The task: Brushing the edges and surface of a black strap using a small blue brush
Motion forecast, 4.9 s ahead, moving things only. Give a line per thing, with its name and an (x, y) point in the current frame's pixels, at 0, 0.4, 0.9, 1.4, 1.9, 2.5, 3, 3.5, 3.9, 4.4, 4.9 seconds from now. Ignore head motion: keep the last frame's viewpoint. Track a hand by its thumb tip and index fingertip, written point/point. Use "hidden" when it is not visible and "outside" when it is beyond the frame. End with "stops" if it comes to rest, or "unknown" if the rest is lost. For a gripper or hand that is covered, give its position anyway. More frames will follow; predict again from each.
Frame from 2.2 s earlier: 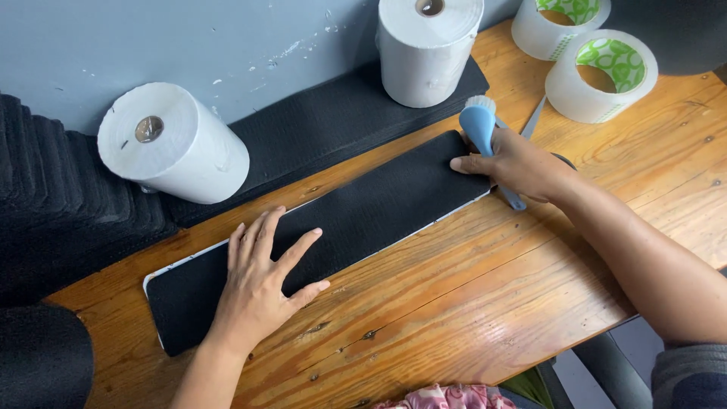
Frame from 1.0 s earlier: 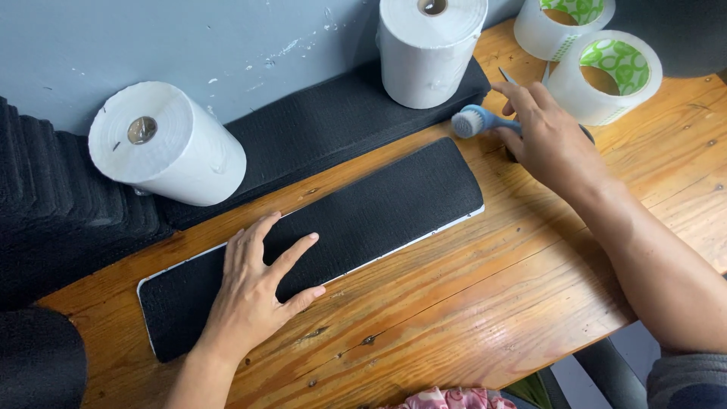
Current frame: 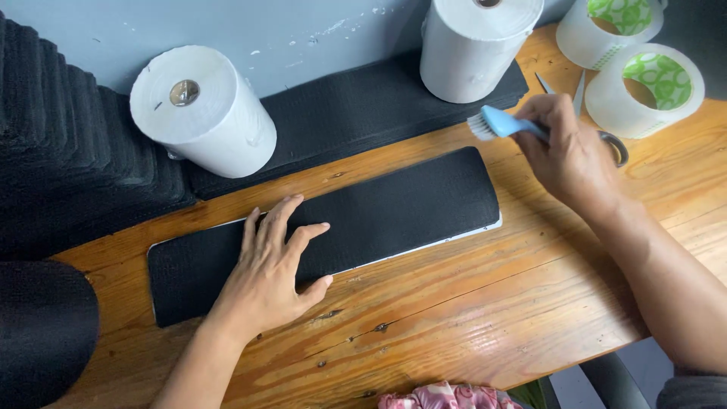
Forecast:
small blue brush: (507, 124) (451, 159) (433, 175) (445, 168) (427, 192) (447, 173) (451, 164) (455, 151) (468, 136) (464, 143) (469, 131)
black strap with white backing: (327, 235) (317, 246) (303, 257) (303, 256) (293, 272) (293, 271) (295, 270) (297, 266) (300, 264) (297, 266) (293, 268)
left hand: (326, 279)/(324, 228) (313, 290)/(314, 236) (359, 292)/(362, 230) (357, 286)/(358, 228) (394, 289)/(398, 225) (390, 283)/(391, 225) (390, 284)/(393, 223) (390, 277)/(388, 219) (392, 274)/(377, 212) (389, 275)/(370, 209) (388, 275)/(383, 215)
right hand: (518, 138)/(532, 113) (456, 176)/(448, 147) (441, 193)/(430, 162) (467, 184)/(448, 152) (447, 203)/(422, 181) (469, 181)/(452, 167) (475, 175)/(463, 149) (477, 161)/(488, 152) (490, 143)/(476, 122) (480, 157)/(476, 125) (491, 145)/(502, 135)

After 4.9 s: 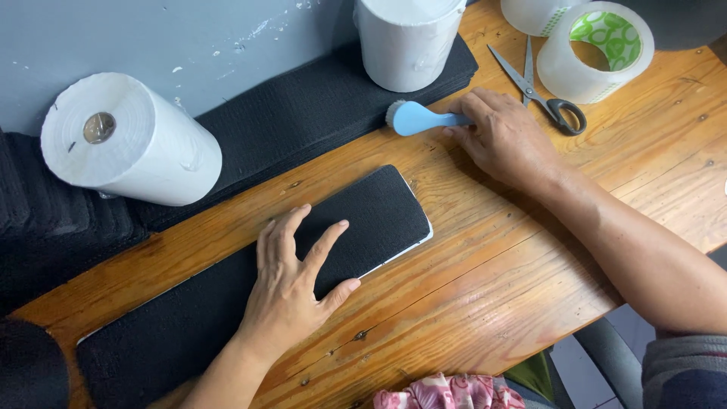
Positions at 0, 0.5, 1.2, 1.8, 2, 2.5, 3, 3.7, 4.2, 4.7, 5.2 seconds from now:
small blue brush: (424, 118) (421, 129) (394, 172) (404, 164) (402, 211) (419, 227) (421, 183) (398, 227) (367, 176) (388, 162) (385, 188)
right hand: (448, 129)/(457, 118) (441, 139)/(460, 128) (421, 177)/(411, 155) (428, 159)/(431, 147) (414, 200)/(428, 191) (422, 209)/(429, 206) (429, 156)/(437, 154) (405, 208)/(422, 201) (376, 149)/(390, 147) (402, 126)/(420, 135) (391, 151)/(414, 157)

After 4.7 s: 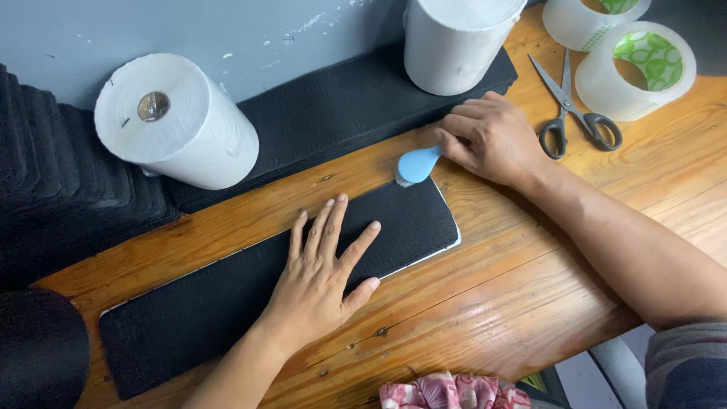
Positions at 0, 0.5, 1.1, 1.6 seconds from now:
small blue brush: (420, 162) (416, 188) (405, 229) (420, 169)
black strap with white backing: (281, 282) (281, 284) (288, 276) (290, 270)
right hand: (439, 128)/(455, 138) (426, 152)/(447, 159) (404, 202)/(427, 201) (432, 137)/(449, 145)

